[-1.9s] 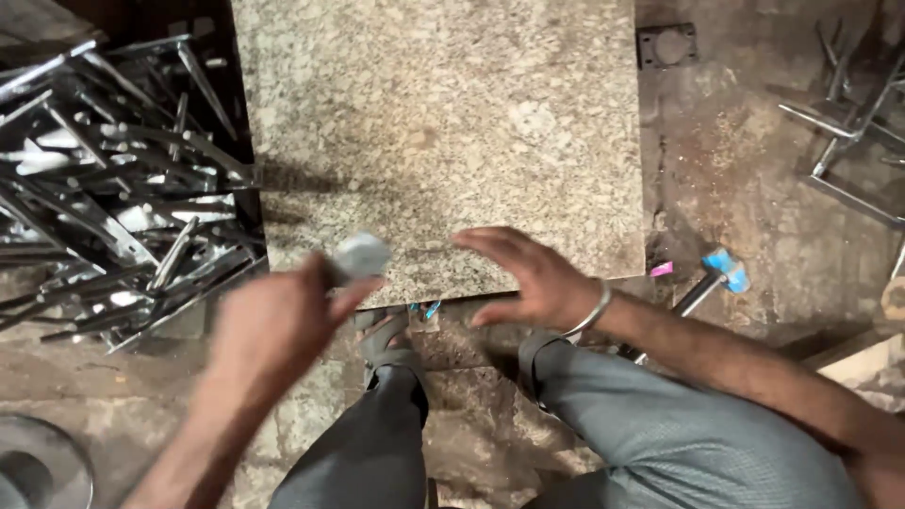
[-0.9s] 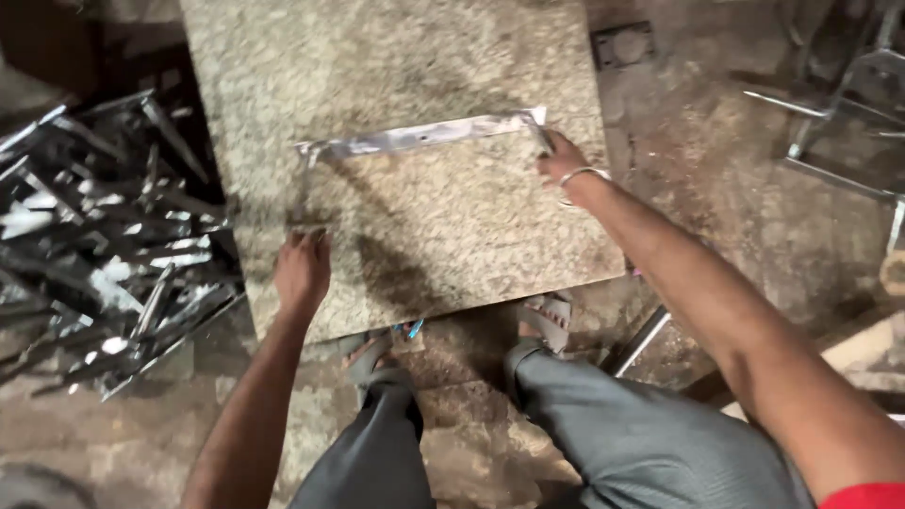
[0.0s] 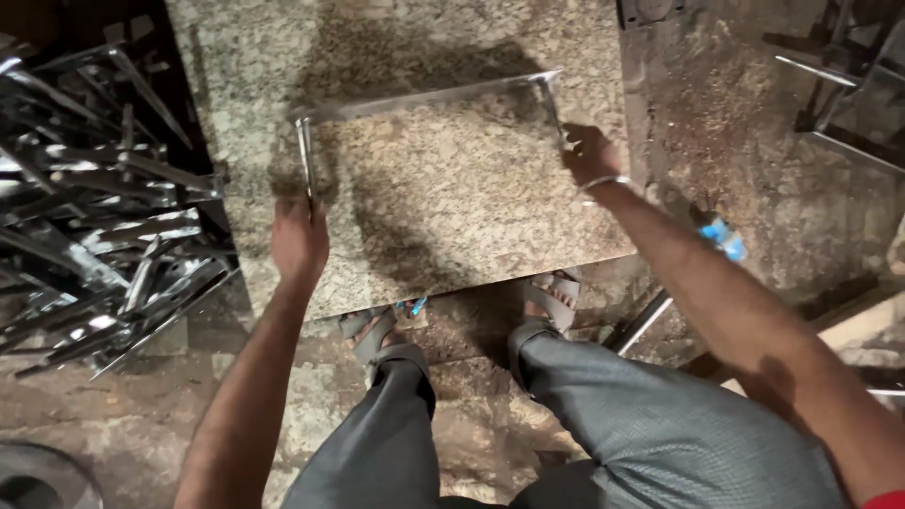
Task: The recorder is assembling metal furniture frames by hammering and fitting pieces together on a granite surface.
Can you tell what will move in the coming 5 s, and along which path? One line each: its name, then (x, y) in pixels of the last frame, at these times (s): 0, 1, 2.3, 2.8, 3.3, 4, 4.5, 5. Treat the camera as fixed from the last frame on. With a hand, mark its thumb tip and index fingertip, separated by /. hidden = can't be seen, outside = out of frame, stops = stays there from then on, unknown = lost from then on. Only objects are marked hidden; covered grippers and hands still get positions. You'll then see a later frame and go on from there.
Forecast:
steel bracket with two rod legs: (427, 98) (433, 107) (421, 169) (435, 274) (424, 271) (468, 406) stops
left hand: (322, 207)/(309, 200) (329, 256)/(326, 241) (303, 241)/(288, 257) (297, 216)/(286, 229) (275, 246)/(279, 218) (303, 275)/(281, 233) (290, 134)/(264, 21) (344, 207)/(362, 163)
right hand: (563, 152)/(565, 125) (543, 212)/(557, 178) (578, 191)/(596, 189) (528, 169)/(541, 167) (546, 191)/(529, 161) (586, 288)/(568, 247) unknown

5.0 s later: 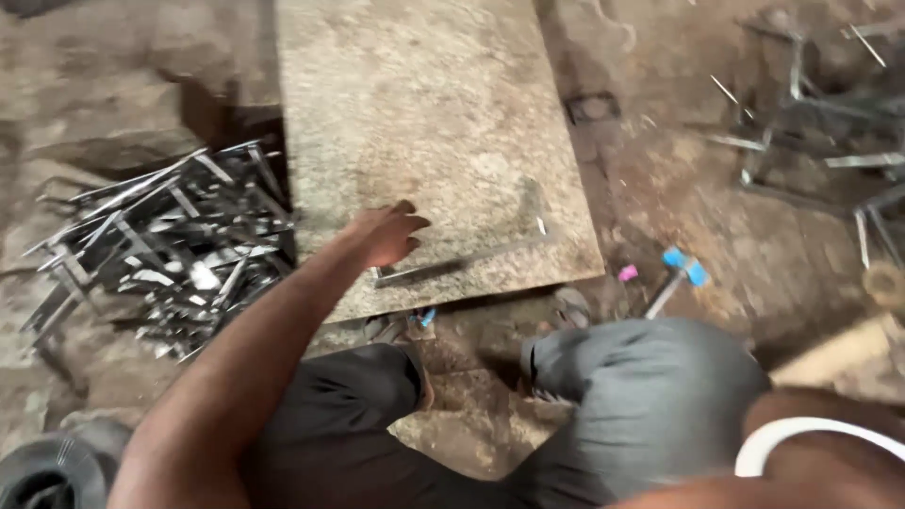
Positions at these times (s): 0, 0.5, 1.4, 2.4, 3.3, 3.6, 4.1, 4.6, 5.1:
steel bracket with two rod legs: (464, 260) (458, 264) (487, 280) (633, 286) (591, 279) (476, 248) (451, 246) (443, 242) (444, 238)
hammer with blue head: (663, 297) (663, 297) (646, 331) (678, 274) (678, 356) (645, 350) (652, 362) stops
left hand: (420, 244)/(430, 225) (388, 249)/(403, 224) (448, 310)/(438, 306) (611, 312)/(588, 323) (556, 309)/(533, 313) (426, 279)/(418, 280) (401, 252)/(391, 242) (358, 251)/(353, 227) (351, 248)/(353, 222)
right hand: outside/(530, 503) (516, 312)/(471, 263) (625, 346)/(644, 345) (674, 264)/(666, 281) (665, 349)/(676, 360) (623, 310)/(647, 293) (537, 222)/(528, 206) (524, 214)/(526, 191) (527, 210)/(519, 195)

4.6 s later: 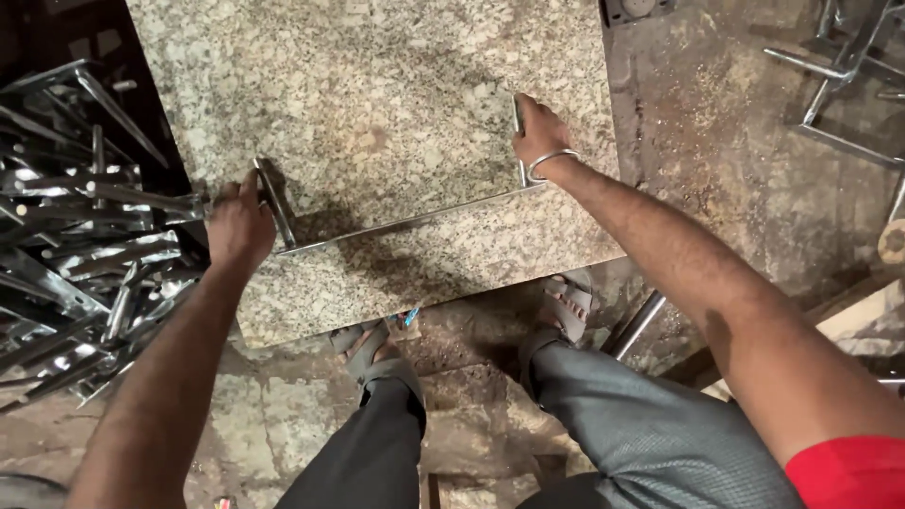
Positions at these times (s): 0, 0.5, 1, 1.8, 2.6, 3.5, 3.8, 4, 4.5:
steel bracket with two rod legs: (406, 222) (405, 221) (405, 222) (380, 88) (391, 101) (403, 211) (643, 174) outside hidden
left hand: (265, 210)/(247, 168) (252, 209)/(245, 159) (267, 181)/(243, 186) (297, 244)/(271, 209) (302, 248)/(293, 232) (243, 262)/(224, 272) (223, 224)/(211, 228) (244, 229)/(234, 234) (256, 277)/(257, 278)
right hand: (515, 131)/(519, 93) (521, 129)/(508, 100) (501, 122)/(519, 116) (522, 162)/(535, 128) (526, 192)/(534, 160) (532, 196)/(530, 187) (815, 70)/(822, 64) outside (624, 111)/(655, 60)

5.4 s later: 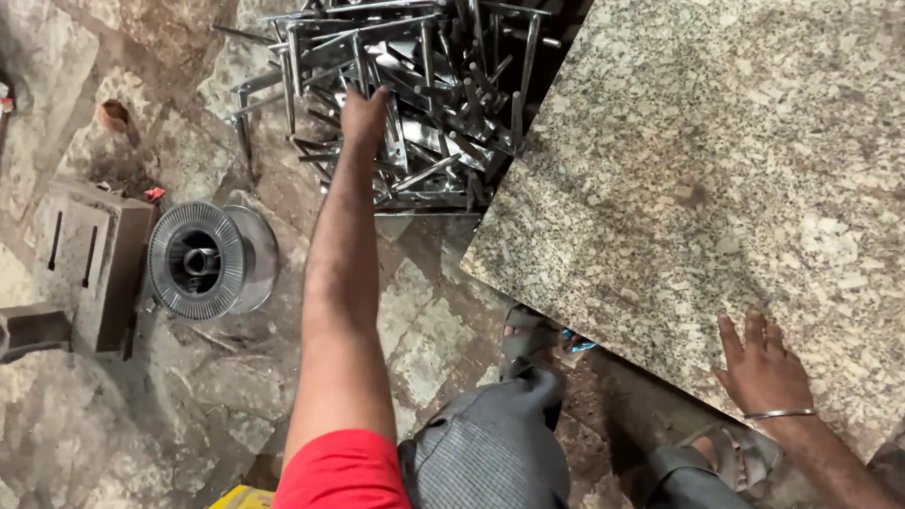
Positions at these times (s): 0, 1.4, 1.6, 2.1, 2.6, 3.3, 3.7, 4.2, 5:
steel bracket with two rod legs: hidden (372, 140) (370, 152) (443, 114) (681, 327) (716, 225) (687, 241) (679, 232) (668, 242)
left hand: (381, 85)/(341, 79) (402, 172)/(417, 185) (413, 172)/(410, 174) (470, 222)/(468, 223) (608, 351)/(586, 317) (662, 285)/(650, 289) (699, 302)/(692, 274) (547, 230)/(546, 237) (532, 274)/(511, 280)
right hand: (713, 370)/(724, 314) (710, 377)/(720, 322) (714, 379)/(722, 325) (704, 376)/(719, 325) (792, 329)/(849, 306) (646, 406)/(653, 344) (795, 343)/(777, 350) (796, 319)/(796, 305) (719, 267)/(718, 259)

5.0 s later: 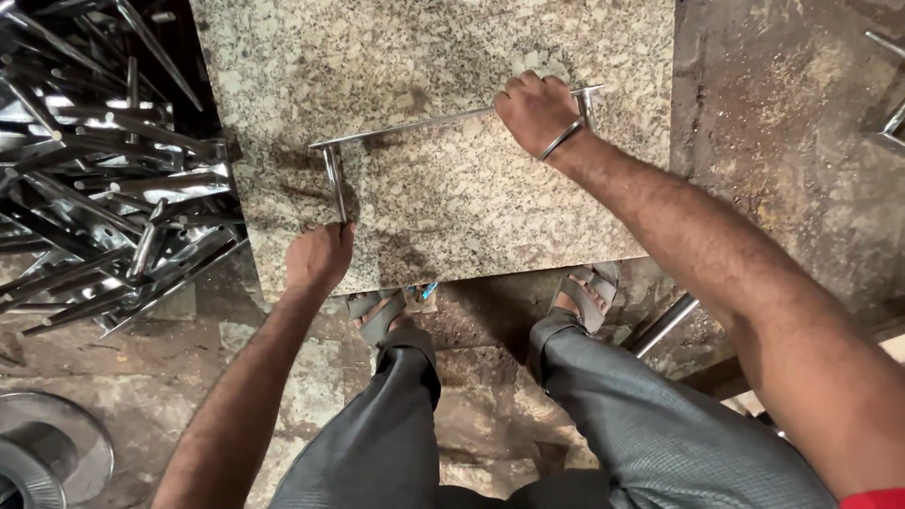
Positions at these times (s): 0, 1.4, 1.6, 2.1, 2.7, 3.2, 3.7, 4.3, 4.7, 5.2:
steel bracket with two rod legs: (455, 117) (447, 49) (448, 52) (450, 58) (467, 72) (486, 199) (482, 207) (478, 200) outside outside
left hand: (353, 226)/(342, 241) (356, 225)/(334, 187) (361, 221)/(339, 187) (361, 219)/(343, 187) (340, 184)/(326, 201) (349, 135)/(329, 165) (334, 161)/(342, 145) (329, 170)/(311, 136) (270, 222)/(241, 202) (289, 232)/(270, 214)
right hand: (512, 114)/(509, 106) (580, 171)/(604, 124) (579, 171)/(599, 125) (586, 168)/(599, 130) (616, 142)/(628, 146) (601, 85)/(612, 87) (615, 111)/(601, 79) (486, 220)/(479, 183) (791, 150)/(787, 143) (767, 165)/(810, 146)

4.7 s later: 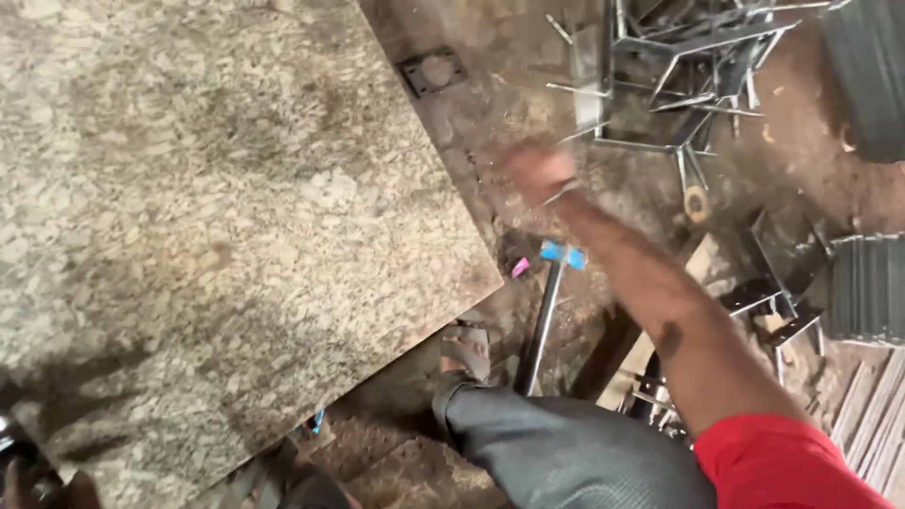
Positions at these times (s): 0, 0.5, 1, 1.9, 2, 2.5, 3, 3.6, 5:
steel bracket with two rod legs: (587, 85) outside hidden hidden hidden hidden hidden hidden hidden
steel bracket with two rod legs: hidden hidden hidden outside outside outside hidden (203, 262) (214, 193)
left hand: (86, 459)/(32, 459) (116, 457)/(81, 451) (29, 472)/outside outside outside outside outside outside/(39, 377) (166, 371)/(126, 371)
right hand: (515, 166)/(511, 163) (513, 180)/(527, 157) (368, 293)/(338, 266) (381, 279)/(324, 238) (385, 277)/(331, 237) (372, 289)/(317, 243) (369, 299)/(324, 256) (365, 212)/(370, 219) (397, 214)/(391, 186)

